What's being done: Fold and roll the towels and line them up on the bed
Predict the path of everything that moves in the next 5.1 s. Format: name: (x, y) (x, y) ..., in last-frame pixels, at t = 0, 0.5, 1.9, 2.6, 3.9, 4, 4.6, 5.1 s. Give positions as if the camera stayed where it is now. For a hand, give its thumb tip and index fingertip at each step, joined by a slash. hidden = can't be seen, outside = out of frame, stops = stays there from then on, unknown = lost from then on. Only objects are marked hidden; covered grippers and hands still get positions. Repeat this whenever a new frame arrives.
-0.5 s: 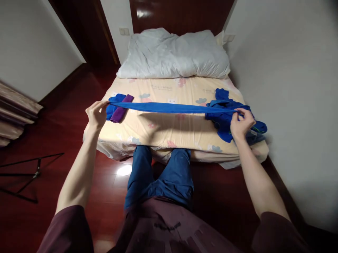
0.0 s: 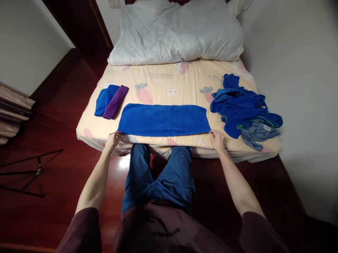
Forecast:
left hand: (121, 134)/(122, 133) (120, 143)/(123, 141) (140, 126)/(135, 119) (140, 126)/(136, 119) (137, 113)/(131, 109) (136, 112)/(131, 107) (134, 127)/(131, 121) (133, 127)/(130, 121)
right hand: (210, 133)/(208, 132) (213, 145)/(210, 143) (198, 114)/(196, 108) (188, 112)/(189, 106) (176, 130)/(180, 123) (176, 130)/(180, 123) (178, 130)/(181, 123) (206, 134)/(209, 128)

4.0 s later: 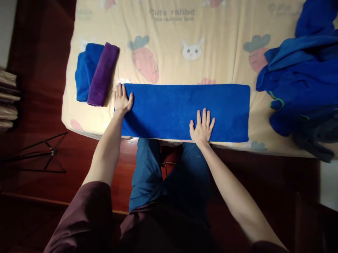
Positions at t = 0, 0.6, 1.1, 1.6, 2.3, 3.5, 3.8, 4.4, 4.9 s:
blue towel: (178, 112) (174, 111) (174, 109) (174, 111) (174, 111) (174, 111) (174, 111) (172, 110) (176, 110)
left hand: (133, 93)/(124, 84) (131, 118)/(127, 108) (131, 118)/(126, 108) (155, 160)/(157, 152) (172, 154)/(172, 148) (172, 137)/(178, 134) (173, 137)/(178, 134) (173, 137)/(175, 139) (175, 140)/(175, 143)
right hand: (193, 122)/(198, 110) (195, 122)/(200, 110) (236, 128)/(244, 118) (204, 162)/(202, 152) (190, 171)/(191, 160) (189, 151)/(186, 150) (178, 91)/(178, 88) (172, 81)/(178, 80) (174, 72)/(182, 67)

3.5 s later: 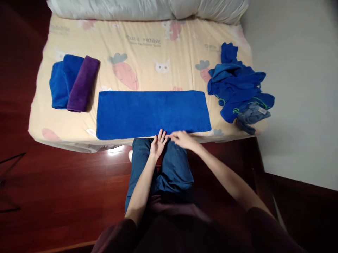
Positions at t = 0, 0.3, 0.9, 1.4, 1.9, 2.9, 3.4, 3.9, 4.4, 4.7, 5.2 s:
blue towel: (155, 113) (155, 113) (153, 112) (156, 110) (162, 93) (181, 56) (189, 120) (160, 88) (153, 90) (153, 110) (154, 115)
left hand: (156, 134)/(161, 130) (157, 135)/(161, 131) (157, 134)/(159, 136) (158, 134)/(159, 137) (115, 98)/(119, 105) unknown
right hand: (171, 142)/(169, 143) (156, 96)/(156, 94) (151, 89)/(155, 89) (152, 82)/(157, 78) (194, 1)/(205, 17) unknown

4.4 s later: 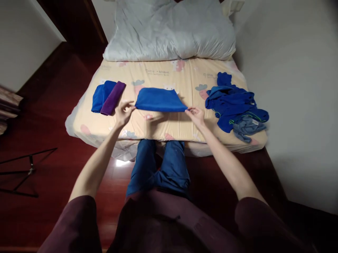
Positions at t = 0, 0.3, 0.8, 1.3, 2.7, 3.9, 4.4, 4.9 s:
blue towel: (159, 100) (159, 117) (160, 121) (160, 121) (161, 120) (159, 117) stops
left hand: (136, 106)/(133, 102) (142, 132)/(139, 127) (141, 139)/(137, 134) (142, 117)/(139, 115) (145, 102)/(143, 99) (158, 129)/(158, 121) (146, 144)/(142, 132) (142, 147)/(139, 141)
right hand: (184, 110)/(189, 110) (174, 133)/(179, 133) (178, 137)/(184, 138) (175, 119)/(178, 118) (176, 100)/(176, 99) (162, 129)/(164, 120) (172, 141)/(175, 132) (178, 147)/(178, 138)

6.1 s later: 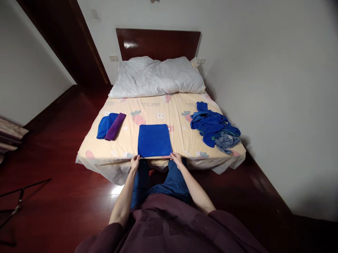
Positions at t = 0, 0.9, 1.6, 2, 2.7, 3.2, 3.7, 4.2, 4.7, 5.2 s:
left hand: (140, 154)/(140, 156) (141, 164)/(142, 161) (141, 156)/(141, 155) (141, 150)/(140, 151) (140, 150)/(139, 151) (140, 150)/(140, 150) (145, 157)/(146, 149) (143, 154)/(146, 147) (139, 157)/(143, 153) (139, 155)/(140, 154)
right hand: (170, 152)/(170, 154) (173, 162)/(172, 159) (174, 155)/(173, 154) (171, 149)/(173, 152) (172, 150)/(173, 152) (173, 150)/(173, 151) (169, 156)/(168, 149) (170, 154)/(167, 149) (175, 156)/(170, 152) (175, 155)/(172, 151)

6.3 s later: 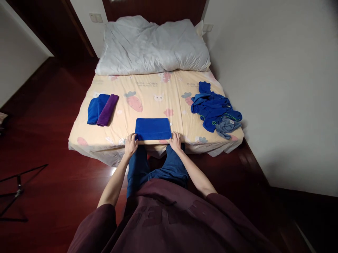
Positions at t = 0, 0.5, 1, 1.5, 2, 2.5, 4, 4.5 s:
blue towel: (153, 129) (153, 129) (153, 131) (154, 133) (154, 133) (153, 134) (154, 132) (154, 136)
left hand: (137, 140)/(137, 134) (141, 140)/(143, 132) (139, 141)/(143, 136) (135, 143)/(139, 137) (135, 138)/(135, 138) (135, 137)/(134, 138) (141, 138)/(144, 131) (136, 143)/(142, 137)
right hand: (171, 138)/(170, 132) (167, 139)/(164, 132) (172, 139)/(167, 134) (173, 141)/(169, 136) (171, 137)/(172, 139) (171, 137)/(171, 139) (167, 139)/(165, 131) (173, 141)/(167, 136)

